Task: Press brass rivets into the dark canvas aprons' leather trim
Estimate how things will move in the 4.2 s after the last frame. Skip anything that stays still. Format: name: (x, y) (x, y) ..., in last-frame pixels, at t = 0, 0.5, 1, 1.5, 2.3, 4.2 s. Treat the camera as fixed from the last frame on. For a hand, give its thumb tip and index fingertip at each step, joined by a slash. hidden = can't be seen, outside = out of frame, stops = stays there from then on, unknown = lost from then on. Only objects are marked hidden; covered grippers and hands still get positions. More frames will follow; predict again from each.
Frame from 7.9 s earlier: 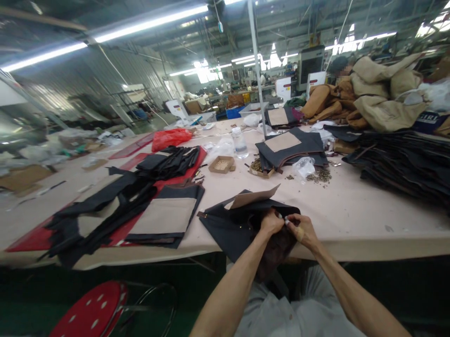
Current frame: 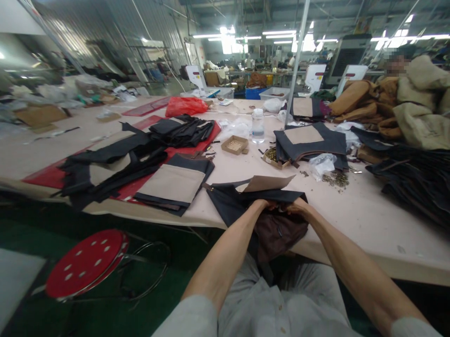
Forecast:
dark canvas apron with beige pocket and brass studs: (255, 207) (255, 205) (257, 213) (262, 216) (247, 205) (239, 207)

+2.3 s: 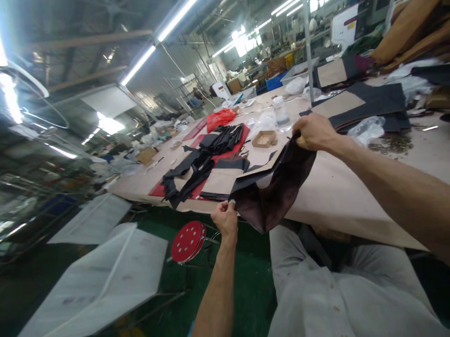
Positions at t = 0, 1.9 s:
left hand: (233, 201)/(232, 203) (217, 214)/(218, 215)
right hand: (294, 139)/(296, 134) (299, 150)/(302, 153)

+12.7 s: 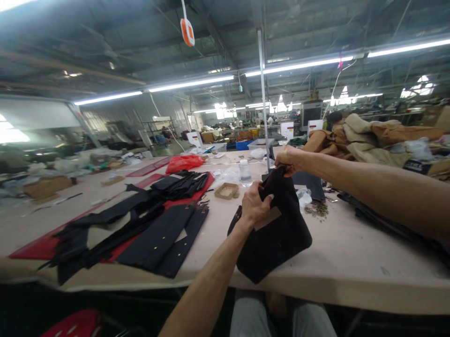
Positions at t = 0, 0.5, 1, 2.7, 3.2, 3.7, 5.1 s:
dark canvas apron with beige pocket and leather tabs: (273, 225) (257, 229) (265, 240) (250, 223) (245, 238) stops
left hand: (270, 196)/(266, 187) (258, 219)/(261, 216) (260, 241)/(265, 239) (237, 167)/(240, 168) (251, 190)/(248, 193) (247, 196)/(247, 192) (256, 235)/(251, 224)

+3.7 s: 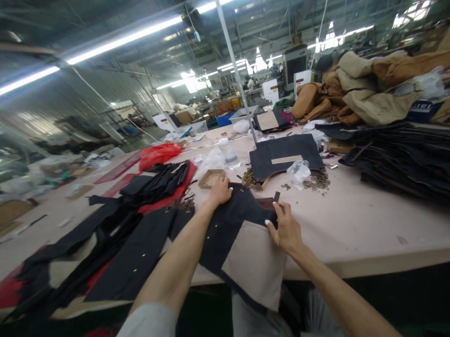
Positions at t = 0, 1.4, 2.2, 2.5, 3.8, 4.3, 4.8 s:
left hand: (230, 188)/(229, 183) (251, 234)/(243, 220) unknown
right hand: (271, 221)/(272, 205) (287, 191)/(286, 190) (285, 192)/(285, 192) (275, 208)/(275, 209) unknown

